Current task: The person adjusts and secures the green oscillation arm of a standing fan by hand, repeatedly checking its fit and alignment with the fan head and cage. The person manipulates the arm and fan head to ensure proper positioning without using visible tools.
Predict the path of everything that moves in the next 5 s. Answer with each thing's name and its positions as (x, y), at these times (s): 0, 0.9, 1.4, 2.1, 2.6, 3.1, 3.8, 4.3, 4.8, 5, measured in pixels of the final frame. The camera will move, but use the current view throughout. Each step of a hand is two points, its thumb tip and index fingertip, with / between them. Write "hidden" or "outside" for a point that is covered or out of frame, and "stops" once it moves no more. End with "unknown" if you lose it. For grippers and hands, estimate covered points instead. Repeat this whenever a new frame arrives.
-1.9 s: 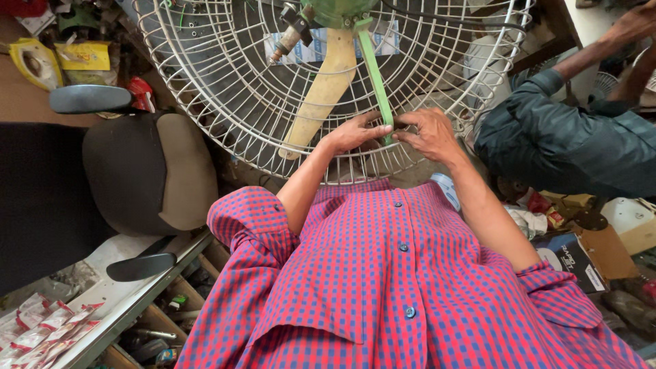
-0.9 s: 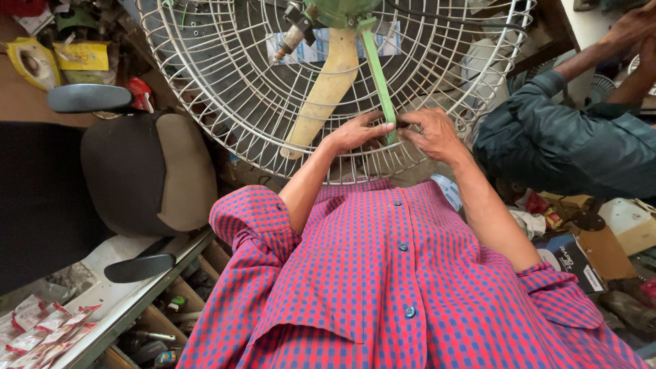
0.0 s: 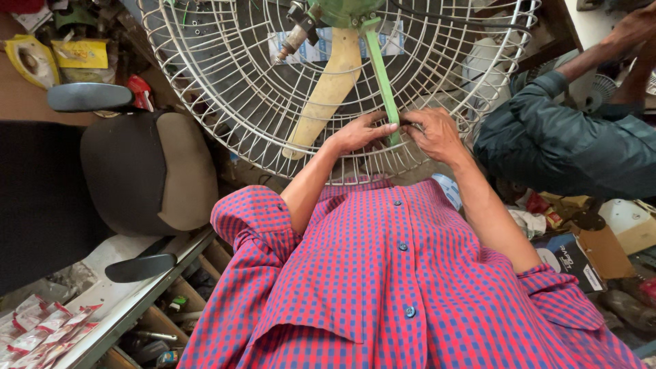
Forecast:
left hand: (395, 127)/(393, 119) (396, 129)/(394, 119) (394, 126)/(393, 113) (404, 125)/(403, 121) (404, 127)/(406, 118) (403, 132)/(404, 114) (404, 134)/(405, 123) (403, 132)/(406, 117) (404, 133)/(410, 112) (405, 132)/(409, 111)
right hand: (405, 129)/(401, 120) (400, 140)/(404, 124) (407, 131)/(404, 122) (409, 141)/(392, 136) (402, 139)/(390, 139) (400, 135)/(392, 141) (396, 135)/(384, 144) (393, 131)/(385, 141) (414, 146)/(402, 148) (409, 145)/(395, 144)

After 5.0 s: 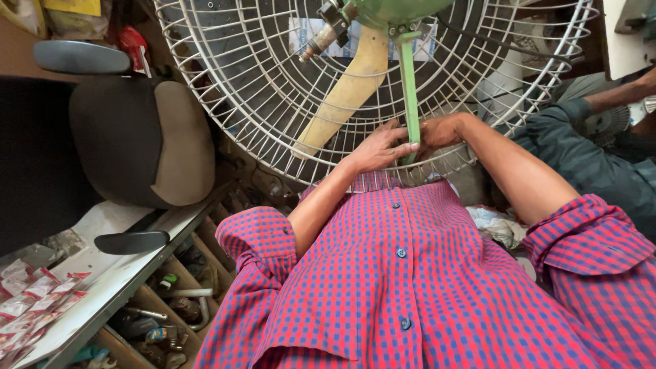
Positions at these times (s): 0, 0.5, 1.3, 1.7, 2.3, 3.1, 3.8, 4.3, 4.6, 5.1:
left hand: (416, 149)/(424, 127) (416, 146)/(422, 123) (416, 145)/(423, 126) (416, 147)/(423, 124) (417, 147)/(424, 123) (417, 146)/(422, 127) (418, 147)/(421, 142) (415, 146)/(419, 139) (412, 137)/(414, 132) (411, 144)/(412, 128)
right hand: (415, 157)/(401, 153) (414, 155)/(406, 154) (414, 159)/(404, 157) (407, 146)/(395, 145) (405, 146)/(396, 145) (421, 156)/(410, 147) (425, 150)/(423, 143) (431, 134)/(425, 122) (428, 146)/(427, 134) (429, 133)/(428, 118)

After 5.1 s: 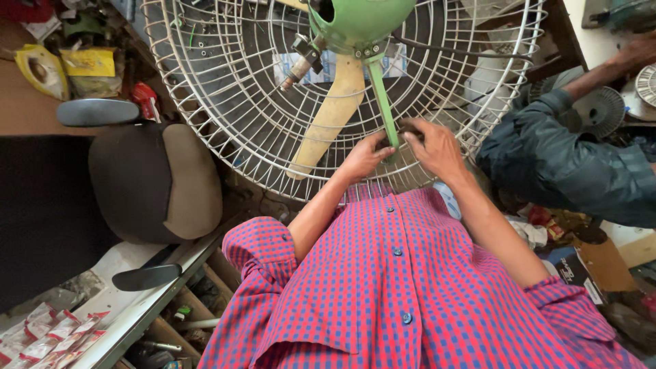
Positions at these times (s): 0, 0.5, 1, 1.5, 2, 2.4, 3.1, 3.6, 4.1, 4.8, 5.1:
left hand: (394, 150)/(394, 135) (383, 122)/(374, 103) (365, 60)/(342, 46) (367, 54)/(340, 40) (367, 52)/(342, 38) (370, 53)/(344, 39) (371, 53)/(341, 40) stops
right hand: (406, 136)/(405, 122) (386, 55)/(385, 48) (383, 46)/(387, 43) (382, 51)/(385, 40) (382, 66)/(395, 36) (385, 68)/(400, 34) (385, 69)/(401, 33) (390, 53)/(394, 37) (386, 47)/(395, 37) (379, 48)/(395, 36) (380, 48)/(394, 36)

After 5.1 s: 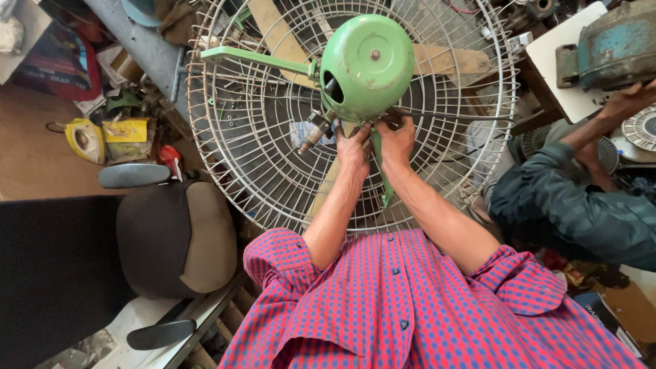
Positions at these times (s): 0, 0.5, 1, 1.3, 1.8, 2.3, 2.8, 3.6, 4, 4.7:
green metal fan arm: (379, 160) (379, 160) (380, 160) (383, 163) (384, 161) (384, 161) (385, 159) (386, 155) (385, 152) (398, 163)
left hand: (369, 126)/(342, 115) (370, 127)/(341, 116) (370, 126)/(342, 114) (370, 127)/(342, 115) (371, 127)/(342, 117) (371, 125)/(340, 115) (371, 122)/(342, 114) (371, 120)/(342, 108) (370, 121)/(340, 109) (354, 116)/(369, 110)
right hand: (376, 120)/(387, 110) (375, 119)/(388, 109) (377, 122)/(387, 112) (397, 118)/(389, 112) (391, 114)/(383, 113) (386, 117)/(379, 113) (389, 110)/(381, 111) (383, 122)/(374, 114) (402, 111)/(395, 113) (387, 116)/(398, 113)

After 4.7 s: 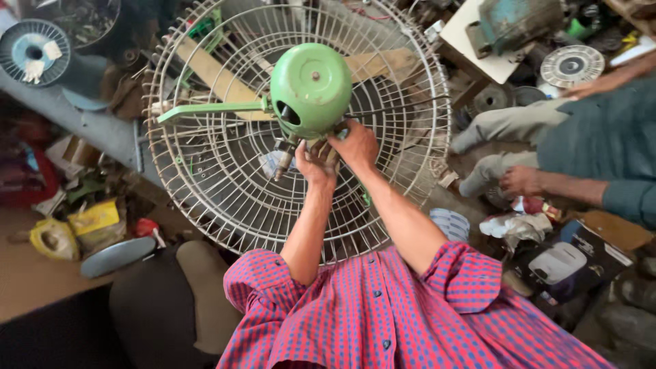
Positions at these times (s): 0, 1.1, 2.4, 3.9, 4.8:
green metal fan arm: (354, 172) (347, 140) (351, 144) (361, 168) (352, 145)
right hand: (328, 134)/(338, 129) (339, 137)/(352, 133) stops

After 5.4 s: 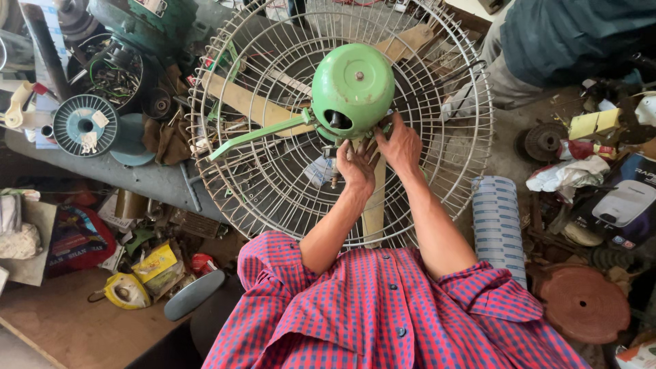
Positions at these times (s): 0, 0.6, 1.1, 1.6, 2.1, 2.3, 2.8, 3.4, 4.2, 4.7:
green metal fan arm: (387, 131) (386, 131) (404, 151) (403, 150) (403, 151) (387, 130) (387, 132) (386, 133) (386, 132) (402, 154)

